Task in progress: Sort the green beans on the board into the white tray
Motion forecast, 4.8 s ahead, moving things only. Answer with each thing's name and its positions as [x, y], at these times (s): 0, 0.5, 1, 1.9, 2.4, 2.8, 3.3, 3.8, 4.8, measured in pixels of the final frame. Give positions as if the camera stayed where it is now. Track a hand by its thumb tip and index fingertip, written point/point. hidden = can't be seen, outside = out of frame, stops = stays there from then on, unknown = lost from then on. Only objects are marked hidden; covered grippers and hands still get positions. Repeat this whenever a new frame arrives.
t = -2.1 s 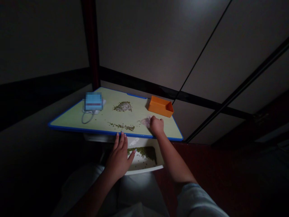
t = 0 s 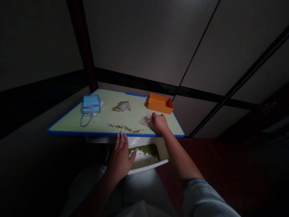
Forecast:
small translucent pink scoop: [147, 120] [153, 128] [151, 126] [152, 127] [152, 128] [151, 128] [150, 127] stops
right hand: [151, 118]/[152, 118] [158, 124]/[159, 128] [157, 124]/[157, 126] [157, 123]/[157, 126] [157, 125]/[158, 128] [156, 125]/[156, 128] [155, 123]/[156, 126] stops

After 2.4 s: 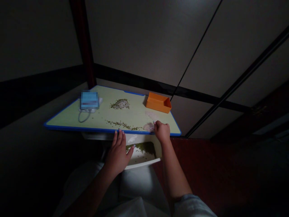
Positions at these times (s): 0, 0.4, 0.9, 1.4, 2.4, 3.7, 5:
small translucent pink scoop: [150, 127] [148, 126] [148, 125] [147, 126] [146, 125] [145, 124] [143, 126]
right hand: [155, 123]/[155, 126] [153, 123]/[154, 126] [153, 122]/[154, 124] [152, 122]/[153, 126] [151, 122]/[152, 125] [149, 120]/[149, 122] [147, 123]/[147, 126]

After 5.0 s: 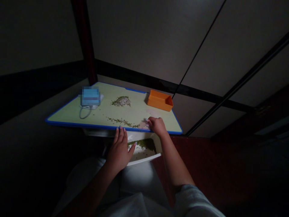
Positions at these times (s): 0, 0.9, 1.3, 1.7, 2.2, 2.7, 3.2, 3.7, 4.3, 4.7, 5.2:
right hand: [148, 120]/[149, 123] [153, 118]/[154, 121] [150, 117]/[151, 120] [146, 118]/[148, 120] [151, 120]/[152, 123] [150, 119]/[151, 121] [150, 119]/[151, 123] [149, 120]/[150, 123] [151, 119]/[152, 122] [153, 118]/[154, 121] [149, 118]/[150, 121]

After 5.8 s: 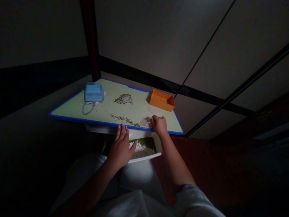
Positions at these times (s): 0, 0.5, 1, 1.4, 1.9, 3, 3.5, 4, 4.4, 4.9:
small translucent pink scoop: [146, 121] [147, 119] [144, 119] [144, 122] [145, 123] [144, 123] [144, 123] [140, 122] [137, 121] [147, 116]
right hand: [151, 118]/[152, 121] [152, 116]/[153, 119] [148, 117]/[150, 118] [149, 118]/[150, 121] [148, 119]/[149, 121] [147, 119]/[148, 121] [148, 119]/[148, 122] [144, 119]/[145, 121] [142, 118]/[143, 120] [153, 113]/[152, 117]

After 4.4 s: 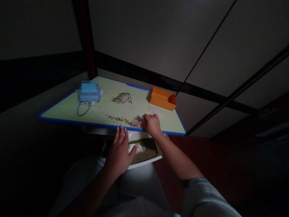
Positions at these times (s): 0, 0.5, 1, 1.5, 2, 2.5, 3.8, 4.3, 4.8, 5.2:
small translucent pink scoop: [137, 121] [147, 116] [149, 118] [147, 119] [146, 119] [145, 119] [151, 113] [137, 119] [143, 118] [151, 113]
right hand: [142, 118]/[143, 120] [154, 113]/[153, 117] [154, 114]/[154, 118] [153, 115]/[153, 119] [152, 115]/[152, 119] [151, 115]/[151, 119] [155, 110]/[157, 113] [141, 116]/[142, 119] [146, 116]/[149, 116] [156, 111]/[156, 114]

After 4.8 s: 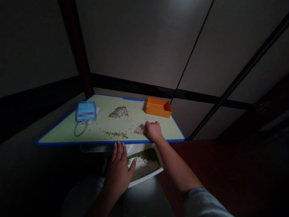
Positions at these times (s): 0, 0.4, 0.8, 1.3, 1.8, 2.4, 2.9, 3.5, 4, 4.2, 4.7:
small translucent pink scoop: [141, 129] [149, 123] [146, 124] [149, 127] [148, 128] [147, 129] [146, 130] [145, 128] [143, 130] [146, 130] [145, 132]
right hand: [144, 127]/[147, 126] [153, 121]/[154, 123] [150, 121]/[151, 122] [153, 123]/[153, 126] [152, 124]/[153, 127] [152, 124]/[152, 128] [150, 125]/[151, 129] [150, 124]/[151, 127] [147, 126]/[148, 128] [149, 126]/[151, 129] [149, 127]/[150, 130]

